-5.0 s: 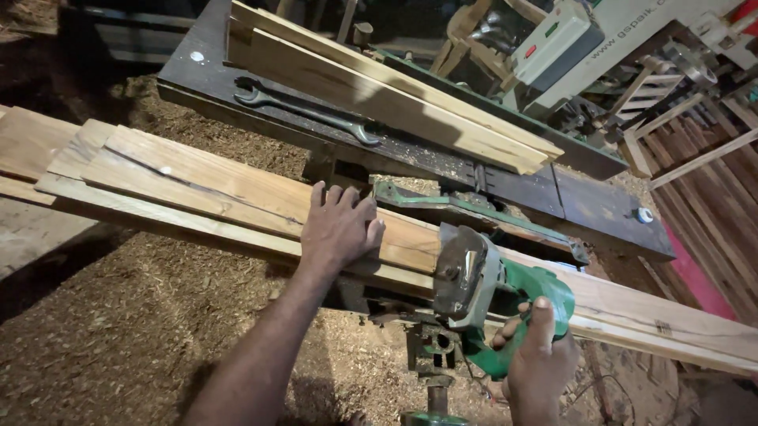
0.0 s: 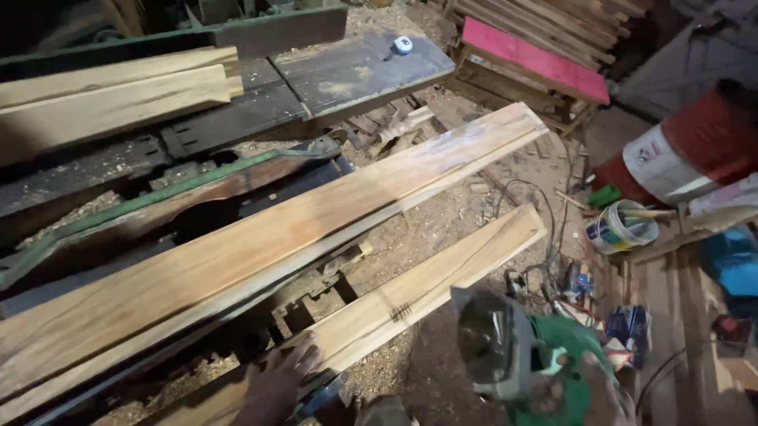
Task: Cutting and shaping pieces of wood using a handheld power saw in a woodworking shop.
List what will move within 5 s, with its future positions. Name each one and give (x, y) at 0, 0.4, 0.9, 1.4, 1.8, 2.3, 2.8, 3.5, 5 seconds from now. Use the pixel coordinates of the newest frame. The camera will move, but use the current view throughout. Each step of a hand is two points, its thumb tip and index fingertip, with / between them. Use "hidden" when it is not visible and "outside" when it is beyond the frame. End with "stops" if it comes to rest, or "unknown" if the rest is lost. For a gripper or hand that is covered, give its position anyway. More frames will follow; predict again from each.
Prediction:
green handheld circular saw: (529, 359) (490, 263) (468, 230) (464, 230) (462, 227) (457, 226) (454, 222) (453, 219) (491, 221)
long wooden plank with a long thin dark streak: (349, 335) outside stops
left hand: (301, 383)/(317, 354) (347, 309)/(350, 296) (325, 214)/(313, 220) (329, 213)/(320, 219) (329, 213)/(320, 219) (330, 214)/(320, 219) (328, 216)/(319, 219) (328, 216)/(322, 225) (334, 211)/(324, 219)
right hand: (597, 369)/(571, 363) (545, 248)/(526, 254) (499, 218)/(484, 229) (499, 213)/(487, 227) (499, 213)/(484, 223) (496, 210)/(482, 220) (493, 204)/(479, 216) (487, 199)/(476, 215) (539, 200)/(519, 212)

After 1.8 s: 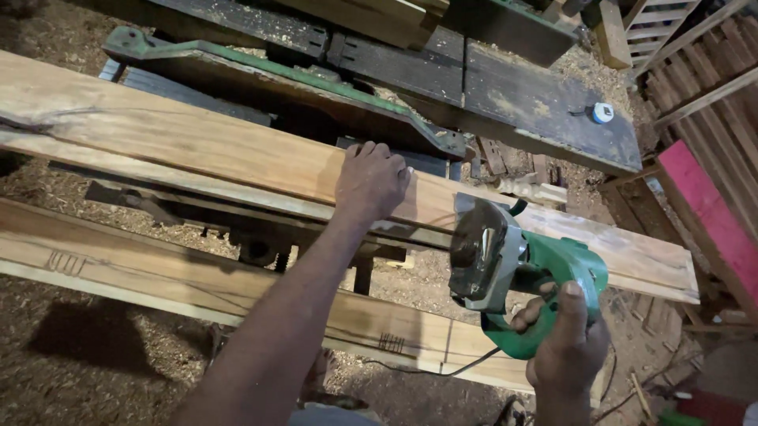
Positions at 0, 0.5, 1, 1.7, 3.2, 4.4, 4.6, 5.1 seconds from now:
green handheld circular saw: (521, 273) (517, 268) (516, 262) (517, 258) (554, 293) (548, 273) (549, 270) (548, 261)
right hand: (573, 286)/(546, 288) (572, 280)/(547, 282) (574, 272)/(547, 276) (571, 263)/(545, 273) (629, 309)/(594, 307) (615, 286)/(583, 288) (614, 283)/(584, 286) (611, 275)/(583, 283)

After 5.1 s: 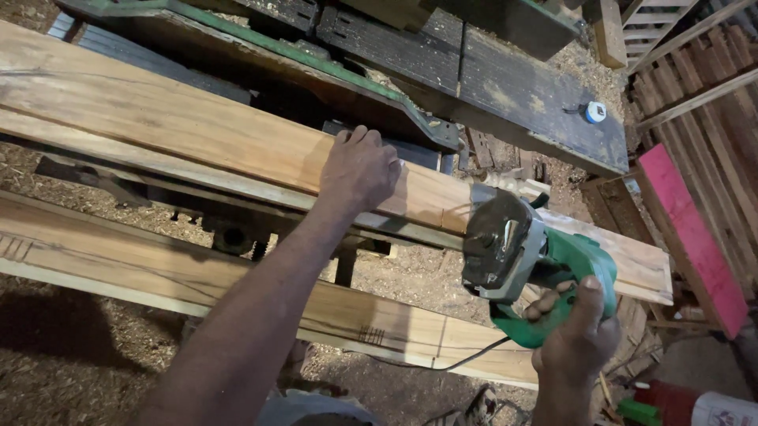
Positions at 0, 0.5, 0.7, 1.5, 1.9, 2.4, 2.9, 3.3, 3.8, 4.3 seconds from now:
green handheld circular saw: (533, 263) (532, 259) (531, 261) (525, 261) (526, 259) (521, 277) (516, 259) (519, 258) (516, 272) (515, 258)
right hand: (594, 280)/(566, 286) (593, 275)/(565, 276) (594, 281)/(566, 282) (583, 277)/(555, 280) (584, 275)/(555, 278) (577, 293)/(548, 298) (571, 274)/(542, 278) (574, 275)/(546, 277) (570, 289)/(541, 294) (569, 270)/(540, 275)

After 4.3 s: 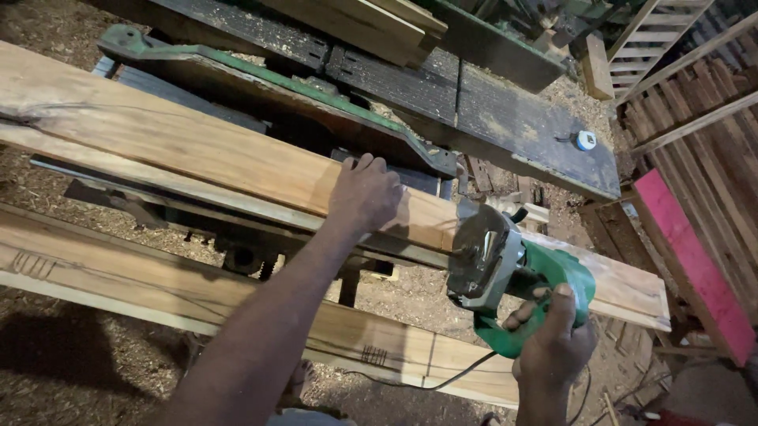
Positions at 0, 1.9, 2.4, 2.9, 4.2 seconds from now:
green handheld circular saw: (515, 277) hidden hidden hidden (163, 188)
long wooden plank with a dark edge crack: (249, 172) (249, 172) (194, 138) (131, 128) (90, 120)
left hand: (401, 190)/(390, 190) (345, 183)/(351, 168) outside (57, 146)/(57, 61) (84, 152)/(82, 66)

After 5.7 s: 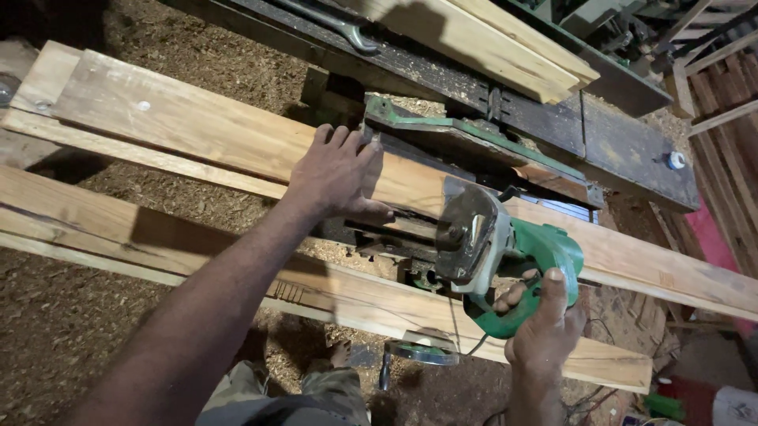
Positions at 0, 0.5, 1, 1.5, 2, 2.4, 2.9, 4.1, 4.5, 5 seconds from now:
green handheld circular saw: (503, 257) (502, 254) (501, 249) (498, 246) (529, 282) (533, 275) (531, 272) (533, 262) (534, 258) (534, 265)
right hand: (555, 271)/(532, 275) (554, 268)/(531, 275) (554, 263)/(531, 267) (551, 263)/(528, 267) (592, 302)/(562, 304) (596, 291)/(570, 299) (598, 290)/(570, 290) (596, 280)/(569, 287) (595, 275)/(568, 280) (591, 281)/(565, 286)

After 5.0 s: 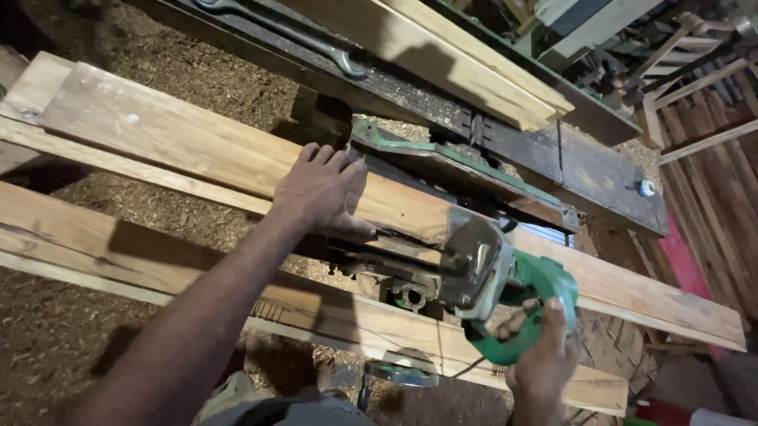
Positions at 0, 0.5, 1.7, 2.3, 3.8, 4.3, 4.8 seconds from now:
green handheld circular saw: (503, 284) (500, 280) (495, 279) (495, 272) (489, 282) (490, 267) (483, 284)
right hand: (555, 301)/(532, 305) (551, 299)/(527, 306) (543, 295)/(527, 300) (547, 287)/(520, 290) (538, 297)/(518, 302) (539, 283)/(516, 287) (531, 304)/(511, 306)

